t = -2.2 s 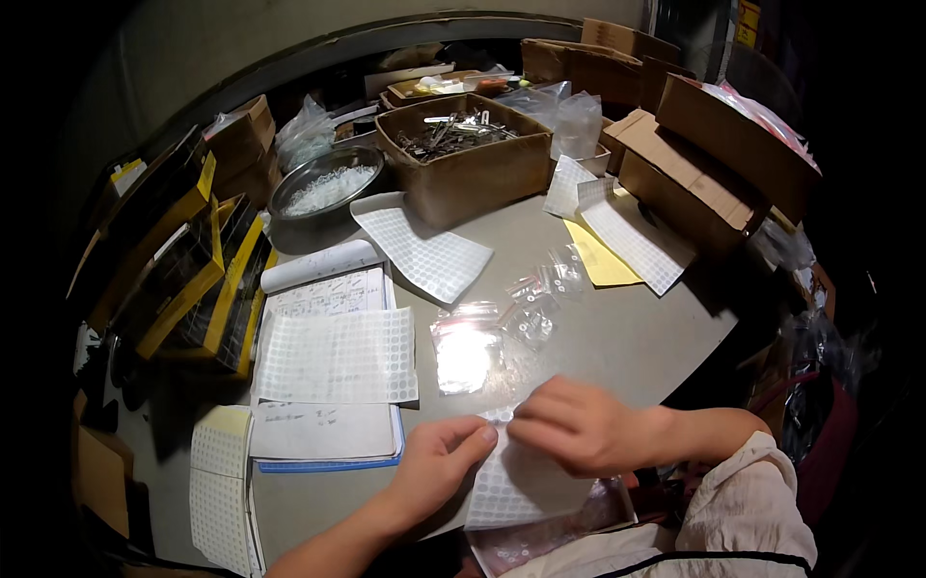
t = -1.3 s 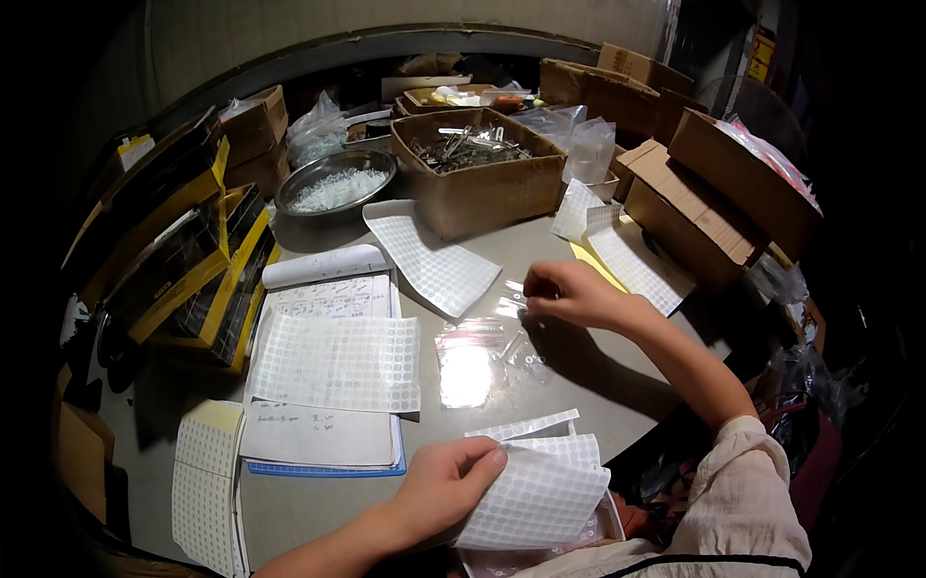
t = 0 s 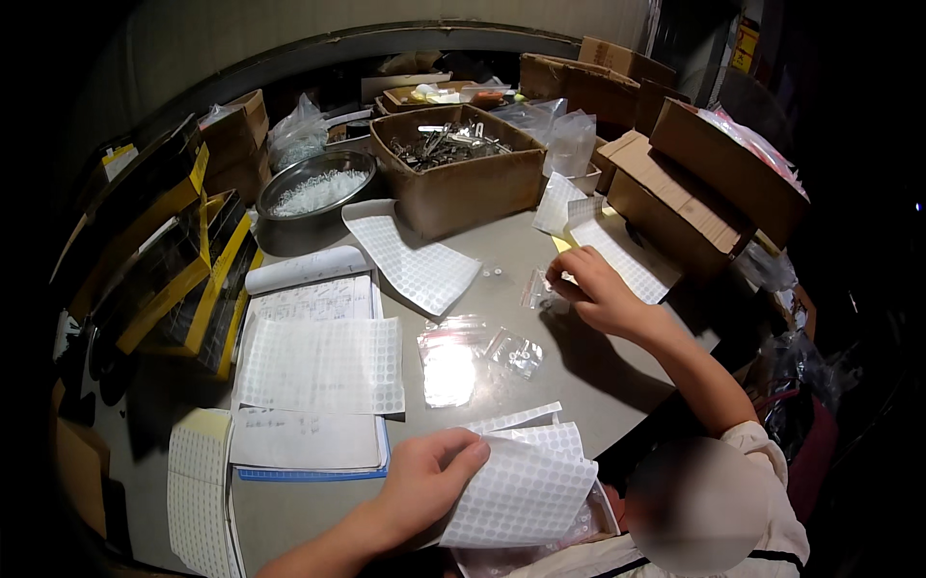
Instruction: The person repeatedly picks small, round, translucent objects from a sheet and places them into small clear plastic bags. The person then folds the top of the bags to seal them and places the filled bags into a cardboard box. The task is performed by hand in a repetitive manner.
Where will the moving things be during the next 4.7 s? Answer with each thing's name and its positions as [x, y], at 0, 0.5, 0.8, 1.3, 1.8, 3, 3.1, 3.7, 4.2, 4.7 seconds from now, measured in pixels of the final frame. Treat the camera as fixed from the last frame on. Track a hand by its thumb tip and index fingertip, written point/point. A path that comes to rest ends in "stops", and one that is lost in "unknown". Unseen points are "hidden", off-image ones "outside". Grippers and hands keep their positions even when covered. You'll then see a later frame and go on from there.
white sheets of round stickers: [521, 486] [520, 488] [520, 485] [508, 475] [506, 475] [503, 478] [504, 479] [502, 473] [511, 482] [511, 481]
small clear zip bag: [544, 292] [555, 283] [555, 283] [555, 283] [555, 283] [555, 283] [555, 283] [555, 283] [545, 311] [536, 319]
small clear zip bag: hidden [564, 327] [563, 325] [545, 392] stops
left hand: [483, 450]/[483, 453] [480, 455]/[481, 459] [481, 452]/[481, 456] [466, 442]/[463, 445] [463, 440]/[459, 444] [458, 437]/[456, 438] [459, 437]/[457, 439] [452, 433]/[451, 440] [467, 444]/[464, 445] [473, 445]/[468, 443]
right hand: [564, 291]/[557, 280] [600, 359]/[586, 342] [584, 333]/[577, 316] [578, 437]/[570, 413] [564, 449]/[565, 439] [574, 452]/[567, 434] [570, 455]/[567, 437] [588, 402]/[583, 391] [572, 348]/[563, 327] [555, 299]/[543, 290]

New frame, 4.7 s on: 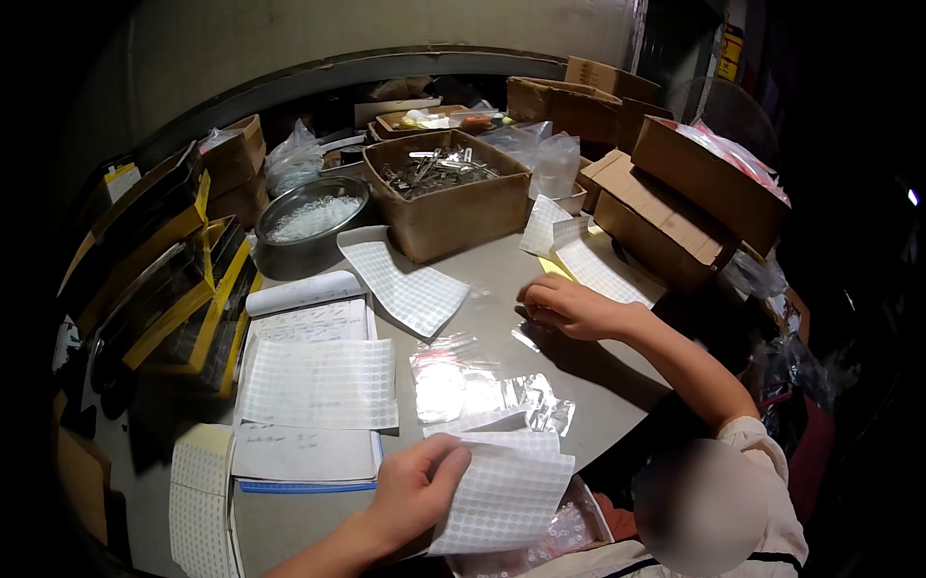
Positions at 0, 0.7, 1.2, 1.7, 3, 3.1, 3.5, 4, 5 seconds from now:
white sheets of round stickers: [503, 491] [508, 495] [510, 494] [532, 507] [336, 518] [358, 492] [398, 461] [477, 519] [492, 479]
small clear zip bag: [527, 337] [531, 339] [533, 345] [533, 358] hidden hidden hidden hidden hidden
small clear zip bag: [483, 394] [483, 394] [483, 394] [483, 394] [496, 462] [506, 464] hidden hidden hidden
small clear zip bag: [538, 403] [538, 403] [538, 403] [538, 403] [521, 451] [533, 452] hidden hidden hidden
left hand: [465, 457]/[461, 456] [472, 459]/[467, 459] [470, 460]/[466, 459] [502, 494]/[500, 485] [260, 398]/[293, 425] [289, 397]/[304, 407] [326, 397]/[341, 394] [424, 470]/[435, 459] [444, 458]/[452, 439]
right hand: [544, 317]/[533, 308] [566, 343]/[543, 331] [556, 342]/[550, 312] [549, 374]/[540, 351] [532, 499]/[505, 457] [532, 479]/[510, 441] [546, 549]/[515, 531] [602, 433]/[577, 437] [471, 432]/[452, 379]

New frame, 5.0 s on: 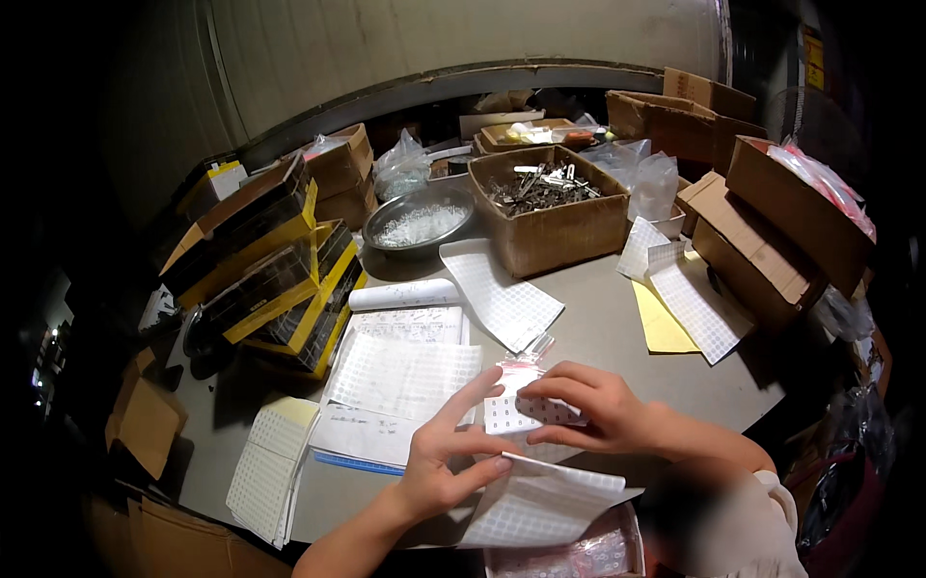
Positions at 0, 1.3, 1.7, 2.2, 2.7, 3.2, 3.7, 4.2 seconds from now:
white sheets of round stickers: [543, 488] [532, 490] [518, 480] [513, 474] [513, 477] [524, 482] [519, 482] [507, 481]
left hand: [505, 461]/[516, 445] [495, 456]/[510, 442] [470, 438]/[482, 425] [469, 430]/[472, 418] [476, 438]/[480, 425] [500, 449]/[494, 409] [494, 445]/[492, 431] [481, 435]/[479, 429]
right hand: [535, 442]/[527, 391] [537, 448]/[525, 433] [543, 427]/[529, 405] [547, 406]/[540, 404] [539, 428]/[515, 436] [527, 457]/[510, 412] [532, 452]/[521, 437] [530, 439]/[522, 433]

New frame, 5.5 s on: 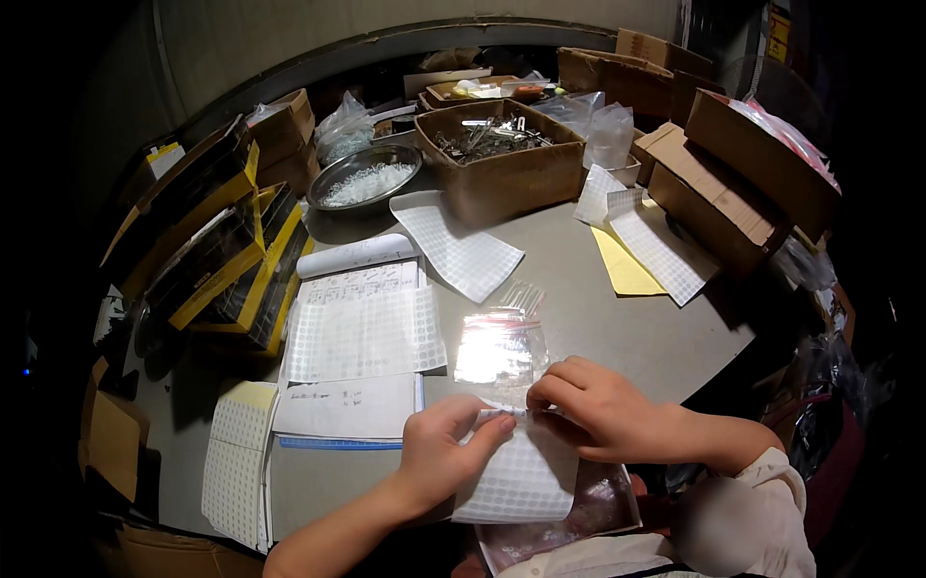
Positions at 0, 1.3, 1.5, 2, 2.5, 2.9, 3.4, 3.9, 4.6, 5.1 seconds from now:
white sheets of round stickers: [518, 468] [536, 472] [536, 474] [532, 465] [536, 470] [540, 461] [542, 459] [543, 460] [547, 458] [531, 463]
small clear zip bag: hidden [515, 343] [529, 348] [568, 371] [573, 360] stops
small clear zip bag: hidden hidden hidden hidden hidden hidden [564, 280] [571, 279] [569, 267] [567, 257]
left hand: [509, 422]/[483, 430] [522, 434]/[515, 418] [524, 436]/[518, 419] [510, 430]/[503, 420] [512, 428]/[506, 414] [502, 412]/[505, 416] [510, 421]/[511, 419] [510, 419]/[511, 415] [512, 426]/[520, 416] [501, 413]/[501, 412]
right hand: [553, 428]/[541, 404] [531, 345]/[527, 332] [546, 345]/[542, 328] [573, 374]/[580, 359] [540, 422]/[526, 404] [537, 330]/[535, 322] [571, 278]/[573, 279] [589, 284]/[606, 276] [535, 280]/[537, 262] [520, 399]/[518, 378]

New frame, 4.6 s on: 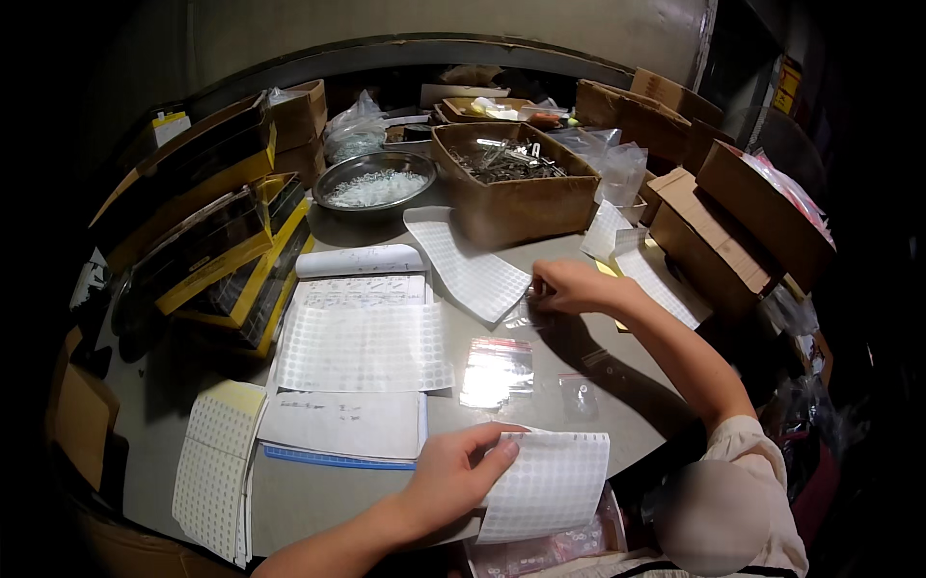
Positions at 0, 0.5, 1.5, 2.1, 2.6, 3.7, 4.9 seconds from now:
white sheets of round stickers: [546, 484] [532, 489] [538, 496] [539, 497] [537, 505] [513, 484] [508, 479]
small clear zip bag: hidden hidden hidden [549, 370] [563, 341] stops
left hand: [513, 452]/[519, 442] [503, 438]/[500, 437] [511, 449]/[509, 445] [511, 453]/[513, 445] [510, 459]/[523, 450] [481, 426]/[474, 432] [475, 417]/[471, 420]
right hand: [535, 308]/[539, 289] [527, 426]/[525, 405] [538, 322]/[545, 309] [564, 367]/[574, 350] [538, 440]/[535, 427] [568, 447]/[562, 438] [569, 436]/[569, 420]

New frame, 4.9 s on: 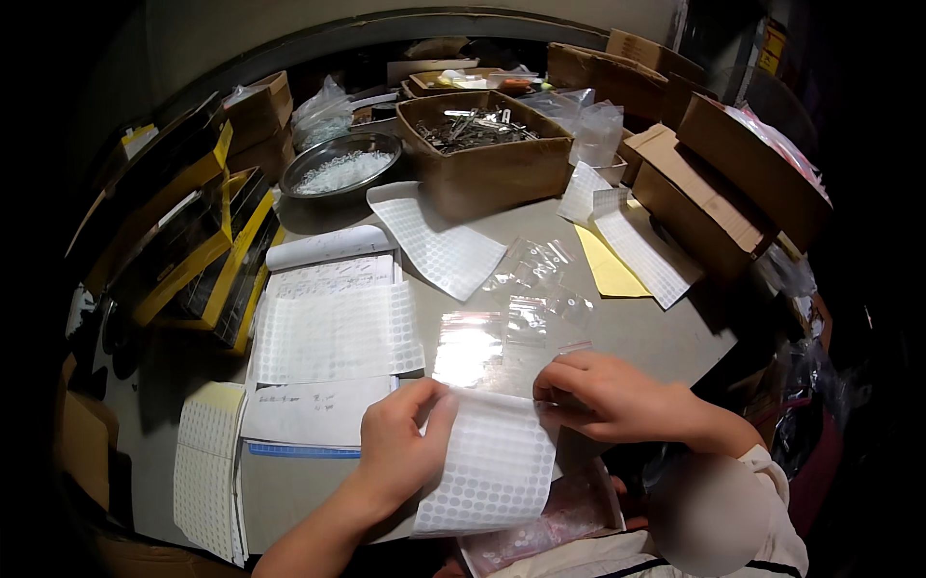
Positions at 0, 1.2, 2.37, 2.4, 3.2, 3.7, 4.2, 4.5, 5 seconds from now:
white sheets of round stickers: [489, 462] [486, 464] [496, 466] [495, 466] [506, 473] [510, 490] stops
small clear zip bag: [528, 318] [528, 318] [522, 318] [525, 318] [520, 335] [524, 335] [524, 335] [510, 339] [543, 334]
left hand: [449, 400]/[446, 403] [445, 399]/[444, 401] [462, 406]/[459, 402] [461, 406]/[460, 402] [473, 421]/[471, 413] [473, 446]/[487, 438] [473, 436]/[480, 425] [482, 441]/[483, 433] [484, 439]/[486, 432]
right hand: [552, 414]/[550, 397] [568, 404]/[553, 394] [530, 325]/[539, 310] [536, 324]/[546, 307] [529, 329]/[525, 301] [523, 428]/[520, 410] [552, 383]/[536, 362] [515, 345]/[519, 330] [551, 344]/[547, 322]

